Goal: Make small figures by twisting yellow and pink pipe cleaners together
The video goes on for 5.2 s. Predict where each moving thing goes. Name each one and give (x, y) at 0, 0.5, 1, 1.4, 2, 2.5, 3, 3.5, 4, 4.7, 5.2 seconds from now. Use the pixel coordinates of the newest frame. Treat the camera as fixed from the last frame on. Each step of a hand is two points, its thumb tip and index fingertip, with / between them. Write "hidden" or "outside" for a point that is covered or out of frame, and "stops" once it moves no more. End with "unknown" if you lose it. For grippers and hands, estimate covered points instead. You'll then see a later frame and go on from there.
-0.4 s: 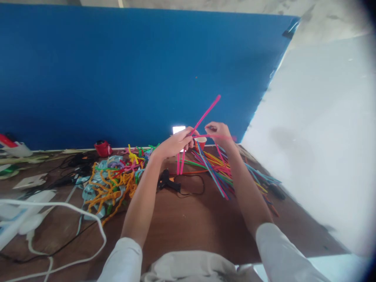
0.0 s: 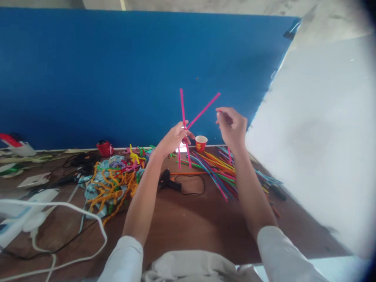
bunch of pink pipe cleaners: (186, 131) (186, 127) (182, 123) (187, 125) (187, 133) (191, 129) (191, 126) (194, 128) (196, 124) (190, 121) (191, 121)
left hand: (188, 130)/(191, 123) (188, 122)/(192, 130) (182, 119)/(189, 126) (189, 121)/(190, 130) (191, 127)/(185, 138) (193, 132)/(194, 132) (188, 135)/(192, 134) (192, 132)/(197, 135) (196, 136)/(200, 132) (188, 123)/(189, 124) (190, 121)/(194, 136)
right hand: (218, 114)/(214, 112) (191, 142)/(189, 143) (188, 138)/(182, 129) (188, 139)/(187, 142) (185, 142)/(185, 142) (188, 138)/(190, 143) (187, 136)/(186, 134) (190, 132)/(189, 136) (196, 126)/(197, 132) (196, 122)/(196, 121) (195, 126)/(189, 126)

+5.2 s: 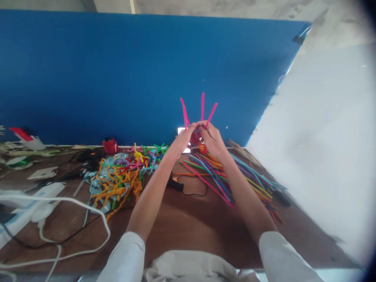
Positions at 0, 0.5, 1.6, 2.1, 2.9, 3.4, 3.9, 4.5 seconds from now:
bunch of pink pipe cleaners: (197, 122) (195, 124) (202, 126) (208, 126) (200, 126) (204, 126) (208, 125) (210, 125)
left hand: (195, 122)/(199, 137) (190, 121)/(194, 128) (197, 137)/(197, 128) (209, 141)/(207, 120) (197, 129)/(200, 133) (198, 140)/(203, 138) (203, 143)/(210, 132) (205, 135)/(208, 136)
right hand: (201, 127)/(194, 127) (201, 128)/(194, 128) (193, 130)/(191, 127) (212, 117)/(202, 127) (195, 132)/(189, 126) (194, 132)/(191, 129) (200, 125)/(196, 129) (206, 122)/(202, 127)

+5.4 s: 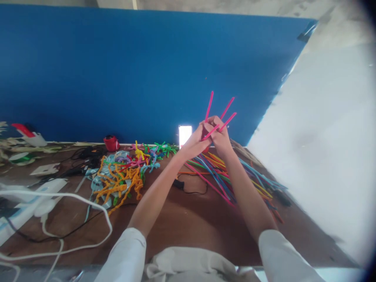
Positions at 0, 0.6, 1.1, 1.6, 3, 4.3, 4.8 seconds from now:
right hand: (205, 125)/(205, 125) (197, 131)/(200, 122) (204, 125)/(206, 136) (209, 132)/(203, 129) (209, 137)/(201, 131) (207, 124)/(216, 102) (205, 127)/(221, 99)

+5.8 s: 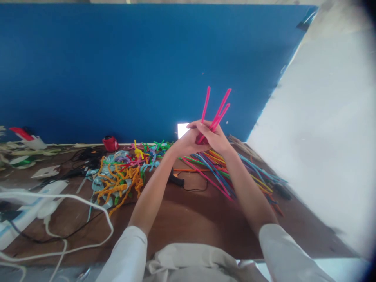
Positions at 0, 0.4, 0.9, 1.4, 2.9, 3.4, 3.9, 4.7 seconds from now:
bunch of pink pipe cleaners: (210, 123) (217, 121) (219, 121) (215, 124) (215, 125) (217, 123) (216, 121) (222, 113)
left hand: (209, 146)/(209, 140) (210, 137)/(207, 138) (209, 137)/(209, 131) (203, 136)/(203, 139) (206, 136)/(211, 131) (209, 134)/(211, 137) (212, 126)/(201, 142) (211, 122)/(216, 120)
right hand: (197, 123)/(189, 128) (207, 116)/(197, 126) (207, 116)/(198, 124) (197, 122)/(194, 127) (203, 119)/(195, 127) (205, 117)/(196, 126) (200, 125)/(195, 122) (214, 112)/(204, 117)

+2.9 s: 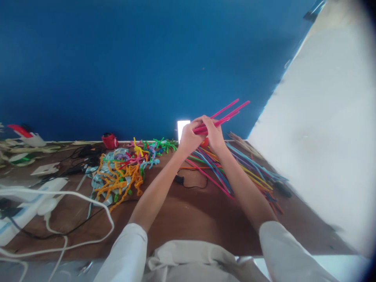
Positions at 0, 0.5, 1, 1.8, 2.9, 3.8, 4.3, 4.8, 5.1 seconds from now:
bunch of pink pipe cleaners: (215, 122) (218, 120) (217, 117) (223, 109) (218, 110) (215, 114) (222, 122) (229, 119) (224, 122)
left hand: (206, 133)/(211, 128) (209, 132)/(212, 134) (212, 123)/(201, 139) (212, 118)/(217, 117) (210, 123)/(208, 125) (206, 123)/(208, 122) (216, 132)/(208, 139) (219, 131)/(211, 144) (216, 135)/(209, 144)
right hand: (203, 116)/(194, 124) (206, 114)/(196, 123) (200, 122)/(194, 119) (215, 108)/(205, 113) (208, 111)/(200, 117) (205, 112)/(199, 117) (206, 115)/(196, 123) (231, 107)/(199, 119) (219, 110)/(193, 124)

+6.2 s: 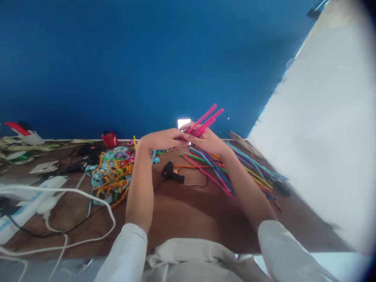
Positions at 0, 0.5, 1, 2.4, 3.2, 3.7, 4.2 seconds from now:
bunch of pink pipe cleaners: (198, 128) (212, 117) (214, 119) (189, 127) (193, 123) (198, 120) (200, 115)
left hand: (188, 147)/(188, 149) (197, 123)/(196, 130) (195, 124)/(188, 135) (194, 135)/(188, 141) (198, 136)/(198, 135) (200, 131)/(198, 130) (199, 124)/(197, 121)
right hand: (184, 137)/(179, 132) (200, 114)/(201, 120) (197, 123)/(201, 123) (191, 130)/(192, 131) (196, 123)/(196, 117) (201, 116)/(202, 113) (209, 110)/(211, 108)

